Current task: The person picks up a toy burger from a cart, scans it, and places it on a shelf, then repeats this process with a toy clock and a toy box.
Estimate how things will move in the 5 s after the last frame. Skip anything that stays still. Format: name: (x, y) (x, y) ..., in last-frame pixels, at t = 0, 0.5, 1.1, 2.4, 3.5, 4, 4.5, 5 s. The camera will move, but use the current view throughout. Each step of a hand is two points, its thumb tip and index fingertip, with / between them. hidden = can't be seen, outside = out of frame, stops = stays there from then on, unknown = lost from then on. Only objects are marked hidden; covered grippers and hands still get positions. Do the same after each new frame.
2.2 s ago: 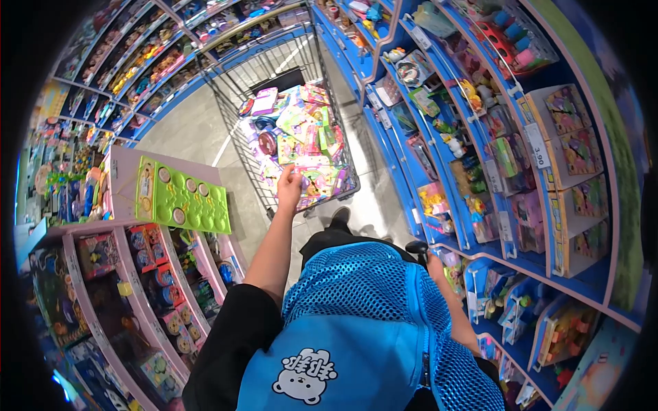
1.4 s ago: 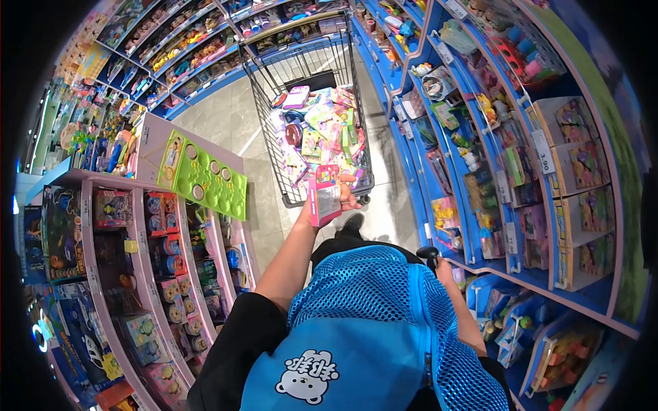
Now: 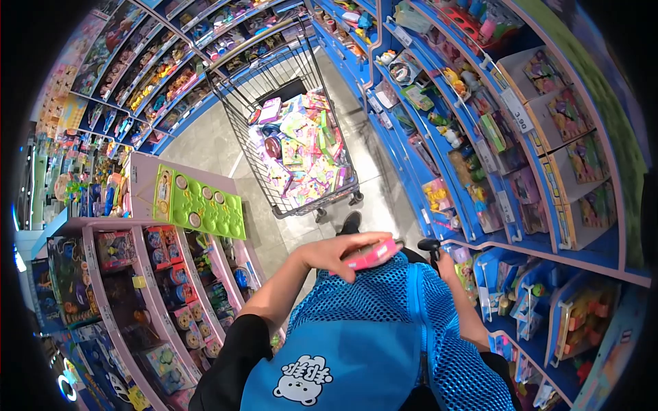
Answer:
pink toy clock box: (371, 254) (362, 187) (377, 186) (373, 187) (389, 188) (414, 199) (452, 217) (458, 228)
black handheld barcode scanner: (430, 246) (451, 222) (427, 218) (429, 219) (436, 213) (439, 237) (465, 251) (501, 248)
left hand: (350, 289)/(389, 235) (331, 184)/(379, 173) (350, 185)/(393, 174) (368, 211)/(379, 162) (387, 200)/(392, 161) (426, 217)/(416, 184) (439, 215)/(446, 201) (438, 225)/(445, 211)
right hand: (426, 259)/(434, 255) (450, 241)/(456, 225) (423, 242)/(427, 222) (426, 244)/(428, 227) (430, 238)/(433, 219) (426, 262)/(441, 234) (457, 270)/(474, 251) (478, 256)/(482, 248)

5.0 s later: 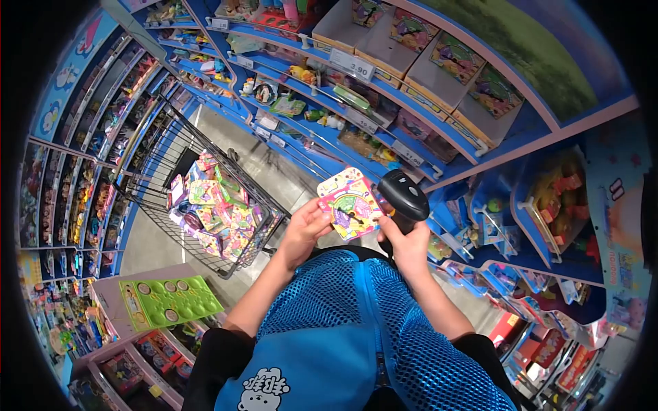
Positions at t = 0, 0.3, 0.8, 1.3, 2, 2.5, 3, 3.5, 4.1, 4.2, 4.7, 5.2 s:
pink toy clock box: (350, 206) (321, 203) (281, 205) (282, 137) (392, 30) (395, 28) (399, 30) (403, 30) (400, 33) (402, 34) stops
black handheld barcode scanner: (404, 197) (373, 196) (332, 208) (363, 238) (402, 283) (412, 272) (403, 272) (404, 280) (407, 274) (407, 273) (410, 278) (410, 267)
left hand: (329, 215)/(334, 197) (300, 209)/(308, 195) (270, 219)/(275, 196) (266, 153)/(268, 128) (369, 34)/(374, 17) (373, 25)/(376, 8) (384, 26)/(380, 13) (393, 28)/(388, 6) (395, 32)/(398, 11) (399, 34)/(405, 12) (402, 39)/(414, 20) (409, 41)/(415, 26)
right hand: (383, 219)/(386, 209) (351, 219)/(356, 208) (311, 229)/(319, 217) (350, 255)/(359, 252) (391, 296)/(398, 294) (401, 285)/(407, 283) (392, 283)/(399, 283) (394, 292)/(402, 291) (396, 285)/(403, 285) (398, 285)/(405, 283) (399, 288)/(406, 289) (400, 279)/(407, 278)

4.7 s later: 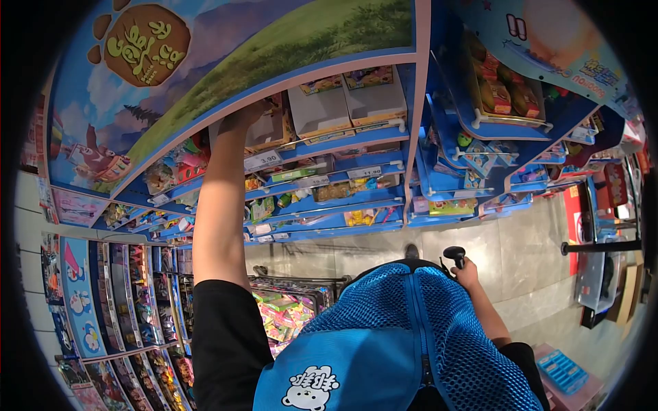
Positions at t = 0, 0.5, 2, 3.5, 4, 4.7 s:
green toy clock box: hidden hidden hidden (283, 312) (275, 314) (295, 361)
black handheld barcode scanner: (454, 254) (448, 245) (421, 255) (378, 273) stops
left hand: (272, 104)/(265, 81) (277, 101)/(271, 84) (263, 279)/(253, 272) (289, 319)/(285, 321) (268, 324)/(266, 316) (293, 356)/(293, 347)
right hand: (452, 269)/(459, 265) (448, 261)/(453, 255) (425, 271)/(430, 263) (388, 285)/(390, 274) (390, 287)/(391, 276) (385, 289)/(388, 278)

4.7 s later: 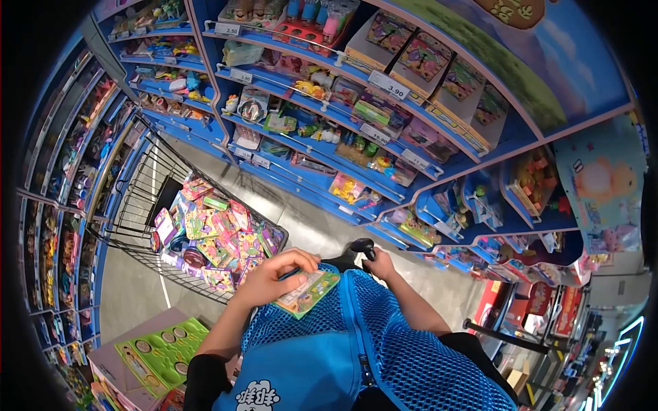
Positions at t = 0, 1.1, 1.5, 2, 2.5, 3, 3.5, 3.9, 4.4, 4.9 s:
green toy clock box: (306, 290) (268, 239) (281, 237) (309, 282) (289, 257) (278, 204) (278, 210) (278, 211) (286, 210) (281, 214)
black handheld barcode scanner: (363, 247) (360, 247) (363, 248) (362, 248) (364, 245) (378, 212) (330, 234) stops
left hand: (305, 282)/(314, 271) (233, 252)/(283, 220) (264, 234)/(277, 222) (307, 277)/(314, 255) (286, 272)/(303, 240) (259, 208)/(285, 188) (269, 221)/(283, 203) (283, 231)/(281, 209) (296, 239)/(293, 208) (291, 241)/(288, 211)
right hand: (364, 262)/(369, 254) (361, 263)/(366, 256) (364, 263)/(370, 258) (362, 264)/(368, 256) (364, 260)/(370, 256) (373, 234)/(379, 227) (333, 256)/(335, 236) unknown

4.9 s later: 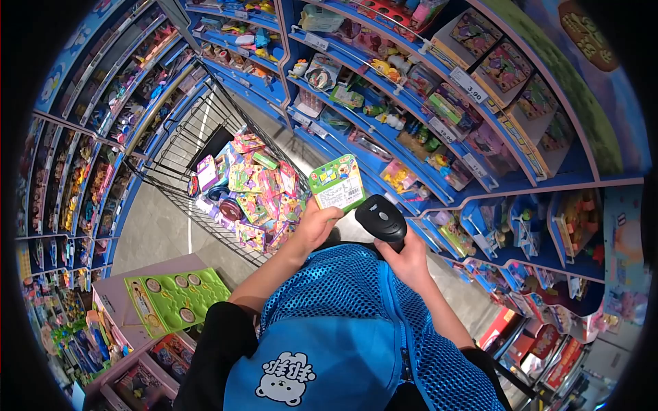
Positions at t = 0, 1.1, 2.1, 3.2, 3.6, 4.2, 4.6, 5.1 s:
green toy clock box: (337, 185) (338, 185) (340, 188) (362, 210) (368, 232) (411, 172) (528, 172) (569, 168)
black handheld barcode scanner: (380, 219) (382, 221) (381, 223) (390, 223) (387, 225) (440, 224) (471, 232) (466, 275)
left hand: (341, 215)/(345, 184) (341, 215)/(343, 184) (341, 218)/(342, 188) (350, 203)/(374, 195) (359, 228)/(367, 209) (401, 181)/(400, 165) (512, 165)/(521, 156) (558, 151)/(569, 149)
right hand: (379, 242)/(386, 222) (379, 244)/(388, 224) (378, 247)/(386, 226) (379, 243)/(386, 226) (380, 248)/(388, 223) (431, 245)/(440, 226) (467, 251)/(474, 242) (459, 285)/(462, 283)

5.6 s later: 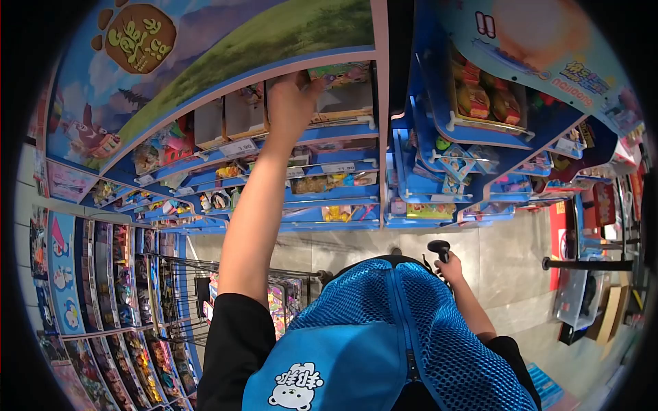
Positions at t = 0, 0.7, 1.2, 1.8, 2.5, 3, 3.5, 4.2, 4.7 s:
black handheld barcode scanner: (439, 247) (440, 260) (443, 261) (443, 258) (442, 261) (436, 250) (437, 254) (437, 255) (441, 259)
left hand: (322, 82)/(311, 71) (327, 77)/(313, 64) (333, 83)/(327, 54) (352, 76)/(342, 50) (370, 105)/(359, 92) (367, 111)/(358, 112) (367, 101)/(353, 74) (336, 81)/(334, 56) (342, 79)/(334, 59)
right hand: (436, 263)/(441, 258) (438, 276)/(442, 271) (440, 276)/(444, 272) (441, 273)/(444, 269) (440, 275)/(445, 270) (434, 265)/(439, 261) (435, 270)/(441, 265) (436, 271)/(441, 265) (437, 274)/(442, 271)

